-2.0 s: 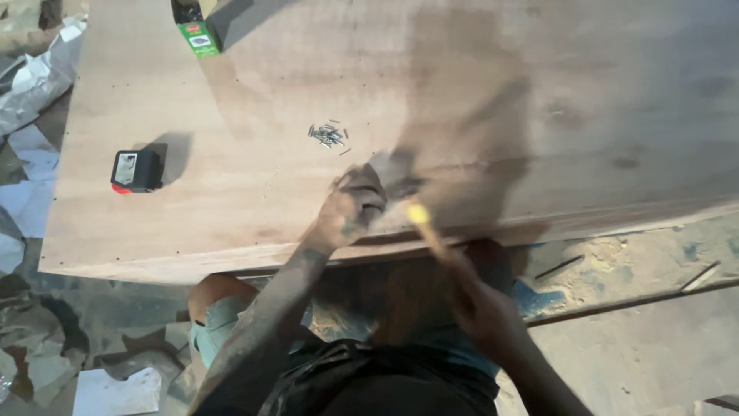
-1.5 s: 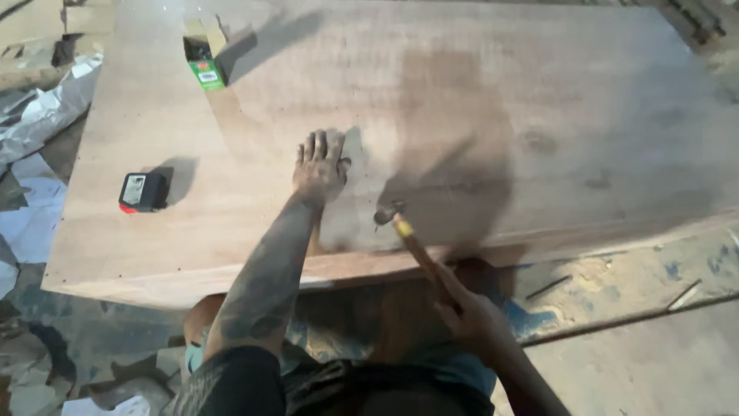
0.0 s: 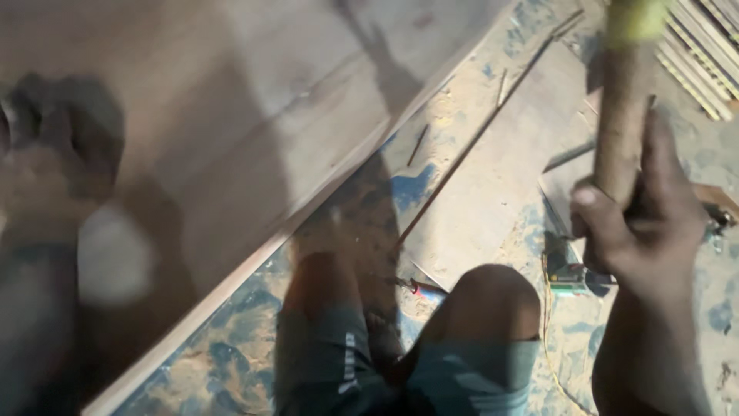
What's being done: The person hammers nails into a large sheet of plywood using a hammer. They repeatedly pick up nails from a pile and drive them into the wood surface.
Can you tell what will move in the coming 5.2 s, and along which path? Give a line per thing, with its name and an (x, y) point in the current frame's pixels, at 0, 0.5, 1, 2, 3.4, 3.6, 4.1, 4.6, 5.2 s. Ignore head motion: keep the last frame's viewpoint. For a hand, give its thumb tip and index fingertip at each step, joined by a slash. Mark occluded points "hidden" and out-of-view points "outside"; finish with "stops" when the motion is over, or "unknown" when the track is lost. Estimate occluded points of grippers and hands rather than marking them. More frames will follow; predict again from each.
wooden-handled hammer with yellow band: (624, 104) (610, 47) (414, 40) (391, 101) (342, 149) (391, 120) (462, 57) (453, 63) outside
right hand: (590, 189)/(641, 122) (566, 90)/(586, 69) (440, 55)/(455, 38) (414, 116)/(424, 96) (366, 160)/(370, 125) (404, 128)/(404, 93) (468, 66)/(480, 51) (465, 75)/(478, 50) (494, 22)/(499, 20)

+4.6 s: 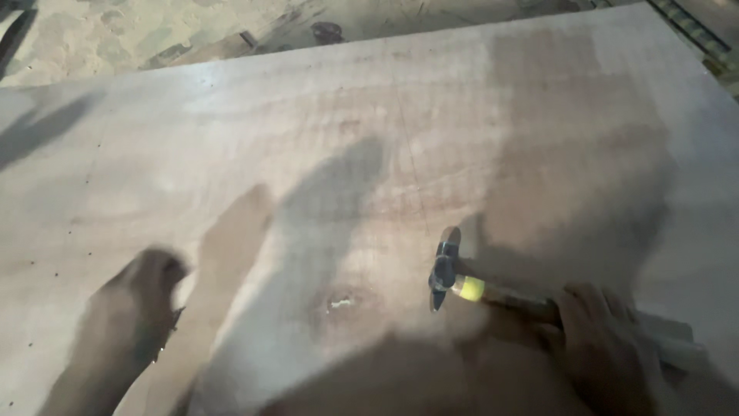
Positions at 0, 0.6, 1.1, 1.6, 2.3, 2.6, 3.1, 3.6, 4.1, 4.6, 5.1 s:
wooden-handled hammer with yellow band: (525, 306) (599, 182) (465, 77) (446, 66) (441, 59) (436, 45) (406, 61) (454, 101) (462, 88) (445, 99) (432, 115)
left hand: (178, 272)/(176, 267) (372, 69)/(380, 58) (387, 65)/(396, 62) (387, 61)/(392, 56) (374, 64)/(377, 52) (228, 172)/(237, 165) (132, 328)/(133, 321) (354, 126)/(359, 121) (396, 89)/(402, 87) (396, 94)/(399, 90) (347, 114)/(357, 111)
right hand: (540, 327)/(562, 300) (597, 261)/(606, 257) (488, 133)/(497, 94) (462, 110)/(465, 65) (461, 120)/(456, 84) (451, 117)/(450, 76) (430, 120)/(427, 79) (465, 139)/(472, 103) (471, 134)/(479, 89) (470, 148)/(469, 106) (462, 141)/(453, 98)

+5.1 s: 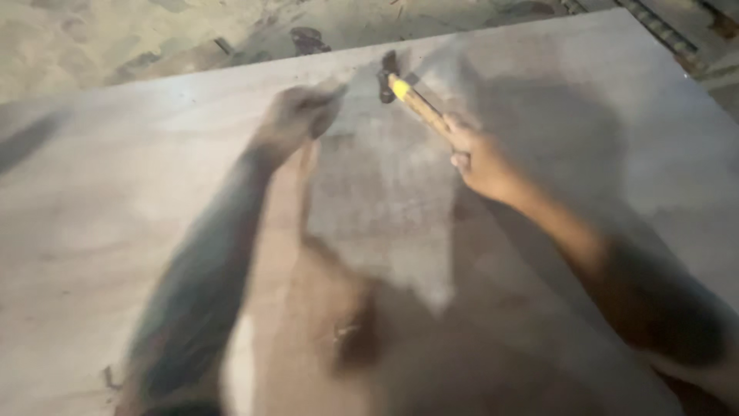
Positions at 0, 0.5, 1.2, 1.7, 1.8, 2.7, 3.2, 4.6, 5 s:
wooden-handled hammer with yellow band: (424, 110) (455, 46) (453, 113) (477, 125) (475, 123) (464, 108) (454, 107) (455, 151) (463, 127)
left hand: (324, 112)/(335, 109) outside/(138, 412) (152, 369)/(148, 359) (138, 382)/(141, 366) (140, 377)/(137, 358) (270, 266)/(287, 251) (363, 141)/(379, 131) (384, 134)/(392, 124) (257, 246)/(262, 242)
right hand: (460, 138)/(448, 88) (463, 133)/(460, 91) (469, 163)/(470, 116) (479, 169)/(482, 123) (480, 169)/(486, 121) (472, 155)/(479, 110) (462, 152)/(470, 110) (491, 196)/(483, 146) (482, 207)/(485, 155)

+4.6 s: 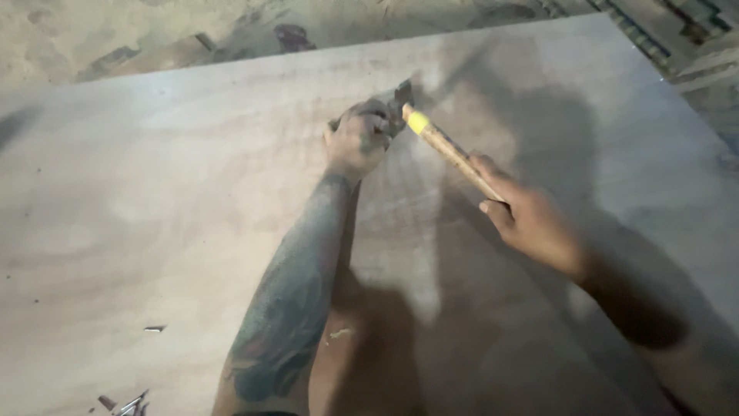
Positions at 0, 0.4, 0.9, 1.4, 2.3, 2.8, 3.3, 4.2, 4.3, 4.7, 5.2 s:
wooden-handled hammer with yellow band: (454, 155) (462, 134) (444, 173) (434, 162) (459, 186) (461, 203) (498, 192) (437, 208) (438, 203) (482, 201) (474, 208)
left hand: (384, 136)/(392, 126) (261, 243)/(266, 239) (260, 320)/(257, 298) (319, 237)/(334, 218) (398, 171)/(405, 157) (397, 171)/(403, 163) (164, 308)/(172, 280) (239, 277)/(249, 256) (270, 253)/(285, 240) (398, 197)/(407, 191) (400, 189)/(407, 181)
right hand: (487, 199)/(480, 151) (478, 210)/(482, 161) (472, 216)/(466, 169) (467, 203)/(466, 163) (498, 246)/(494, 199) (509, 257)/(503, 217) (508, 288)/(512, 233) (471, 269)/(467, 224) (473, 266)/(467, 222) (510, 260)/(509, 204) (515, 271)/(509, 221)

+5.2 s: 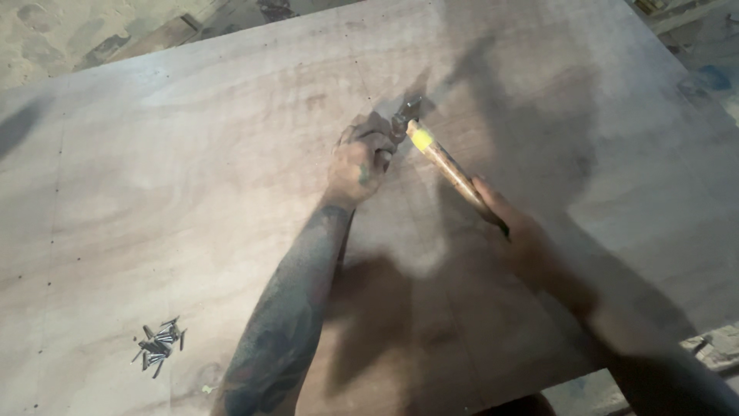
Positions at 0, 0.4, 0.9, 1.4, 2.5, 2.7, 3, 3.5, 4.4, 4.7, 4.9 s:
wooden-handled hammer with yellow band: (448, 170) (443, 181) (477, 163) (438, 206) (456, 199) (473, 207) (422, 208) (400, 218) (409, 205) (426, 214) (459, 211)
left hand: (382, 156)/(388, 149) (382, 159)/(389, 147) (212, 248)/(218, 227) (128, 403)/(135, 388) (336, 182)/(335, 172) (344, 177)/(347, 169) (347, 179)/(351, 171) (310, 191)/(314, 166) (46, 348)/(45, 342) (202, 248)/(210, 240) (331, 203)/(339, 196)
right hand: (485, 224)/(479, 180) (477, 235)/(474, 193) (498, 244)/(503, 196) (475, 258)/(474, 211) (473, 253)/(475, 209) (497, 276)/(501, 222) (463, 263)/(454, 222) (442, 265)/(435, 218) (449, 255)/(440, 216) (453, 261)/(452, 216) (478, 269)/(480, 218)

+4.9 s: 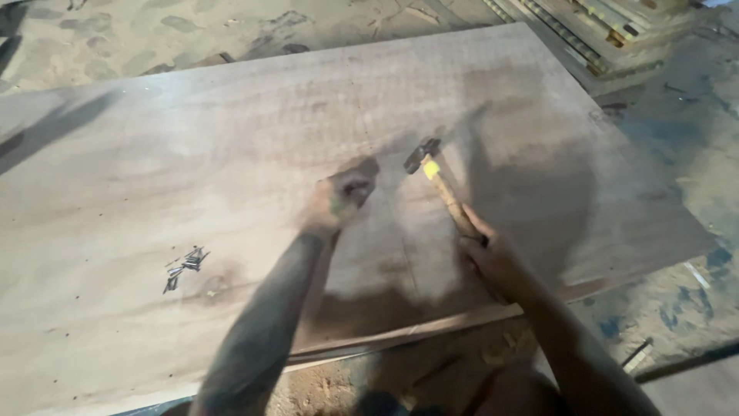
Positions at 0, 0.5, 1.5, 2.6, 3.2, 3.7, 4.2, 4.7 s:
wooden-handled hammer with yellow band: (450, 201) (449, 202) (485, 181) (432, 201) (462, 225) (478, 233) (446, 248) (554, 206)
left hand: (360, 187)/(366, 183) (373, 193)/(378, 188) (235, 220)/(241, 204) (279, 221)/(288, 215) (390, 218)/(392, 212) (372, 213)/(383, 196) (289, 238)/(294, 212) (271, 219)/(278, 208)
right hand: (463, 243)/(466, 208) (469, 254)/(472, 216) (473, 250)/(472, 209) (454, 247)/(454, 210) (493, 284)/(494, 238) (491, 291)/(490, 252) (493, 287)/(497, 244) (499, 275)/(510, 225)

